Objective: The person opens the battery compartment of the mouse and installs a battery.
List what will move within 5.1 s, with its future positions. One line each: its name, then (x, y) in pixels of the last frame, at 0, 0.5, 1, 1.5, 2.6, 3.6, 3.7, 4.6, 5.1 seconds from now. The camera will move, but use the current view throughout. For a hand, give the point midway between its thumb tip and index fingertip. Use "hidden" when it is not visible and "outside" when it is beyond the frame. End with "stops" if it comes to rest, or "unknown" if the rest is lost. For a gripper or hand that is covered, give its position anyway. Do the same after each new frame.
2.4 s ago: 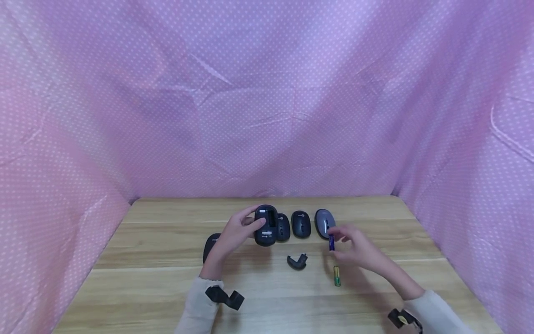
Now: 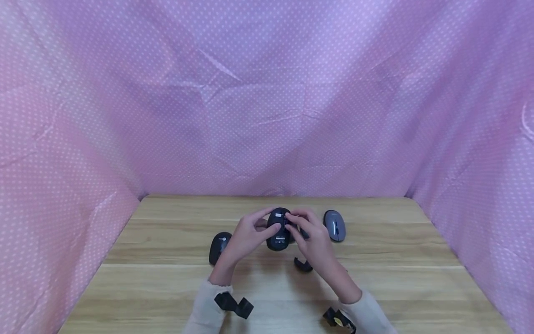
black battery cover: (303, 266) (303, 266) (303, 266) (303, 266) (303, 266) (307, 273) (307, 272) (303, 225) (291, 212)
left hand: (277, 218) (280, 217) (283, 220) (279, 220) (266, 217) (268, 217) (268, 217) (270, 219) (273, 219)
right hand: (284, 224) (290, 220) (292, 222) (290, 222) (300, 264) (308, 280) (308, 279) (306, 231) (293, 213)

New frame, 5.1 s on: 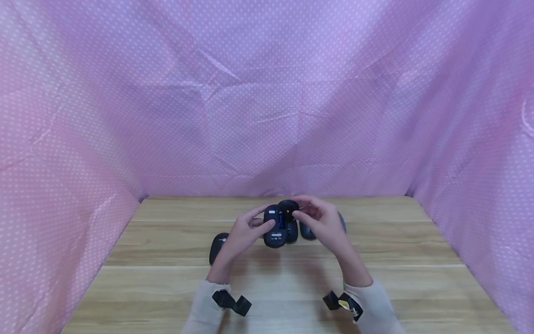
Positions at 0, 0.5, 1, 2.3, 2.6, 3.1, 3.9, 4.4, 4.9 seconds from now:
right hand: (291, 209) (285, 215) (283, 213) (283, 208) (283, 207) (281, 209) (282, 210) (278, 209) (283, 204)

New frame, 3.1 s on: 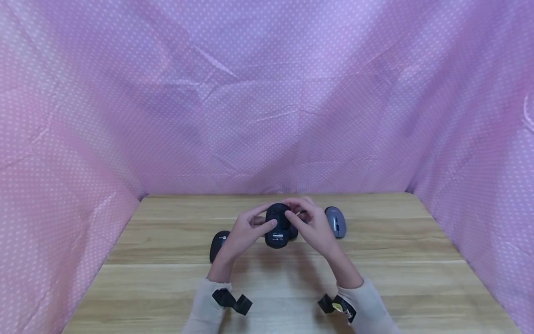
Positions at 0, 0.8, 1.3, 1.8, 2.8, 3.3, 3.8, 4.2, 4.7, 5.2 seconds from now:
black wireless mouse: (277, 226) (279, 228) (278, 226) (280, 224) (284, 224) (279, 221) (275, 219) stops
black battery cover: (279, 211) (281, 212) (280, 211) (280, 209) (284, 209) (280, 207) (276, 205) (277, 203) (272, 201) (273, 201)
left hand: (274, 214) (276, 216) (274, 214) (276, 212) (279, 213) (273, 210) (267, 208) (266, 207) stops

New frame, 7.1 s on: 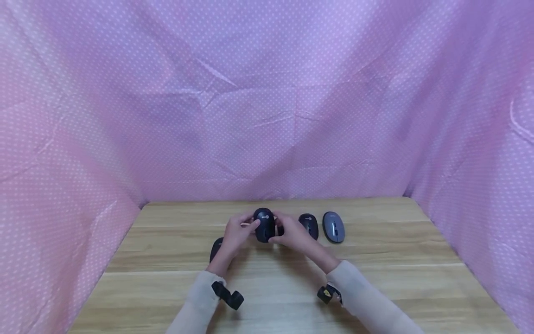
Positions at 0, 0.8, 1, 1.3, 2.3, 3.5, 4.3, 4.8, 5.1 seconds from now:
black wireless mouse: (217, 250) (217, 250) (217, 250) (217, 250) (217, 250) (217, 250) (223, 254) (226, 253) (230, 243)
left hand: (255, 219) (257, 225) (257, 223) (257, 225) (256, 224) (208, 240) (218, 250) (218, 250) (223, 240)
right hand: (266, 228) (270, 234) (270, 233) (270, 232) (268, 229) (231, 247) (227, 255) (229, 254) (233, 243)

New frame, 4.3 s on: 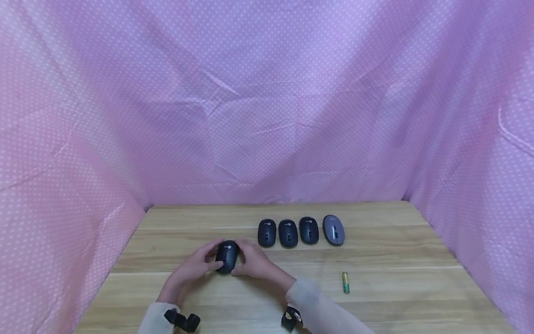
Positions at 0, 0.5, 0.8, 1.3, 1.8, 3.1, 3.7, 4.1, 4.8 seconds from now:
black wireless mouse: (227, 257) (229, 256) (234, 247) (258, 223) (274, 212) (271, 214) (275, 219) (273, 216) (271, 218)
left hand: (221, 254) (222, 254) (226, 244) (249, 218) (272, 211) (266, 212) (271, 218) (268, 215) (264, 213)
right hand: (230, 258) (232, 257) (236, 246) (261, 223) (280, 210) (275, 218) (279, 215) (272, 225) (269, 227)

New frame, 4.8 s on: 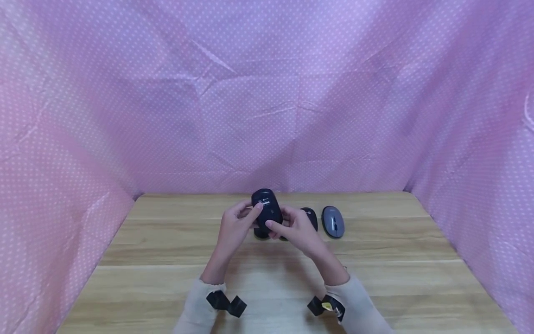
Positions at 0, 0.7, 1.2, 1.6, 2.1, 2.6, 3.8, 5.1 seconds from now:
black wireless mouse: (267, 210) (270, 206) (265, 204) (256, 201) (245, 201) (245, 202) (253, 205) (254, 207)
black battery cover: (270, 226) (285, 216) (279, 217) (276, 218) (276, 219) (292, 212) (315, 245) (315, 253)
left hand: (259, 204) (262, 205) (256, 202) (247, 197) (234, 196) (235, 196) (244, 199) (245, 201)
right hand: (264, 219) (272, 213) (267, 217) (268, 218) (277, 220) (293, 214) (315, 254) (329, 263)

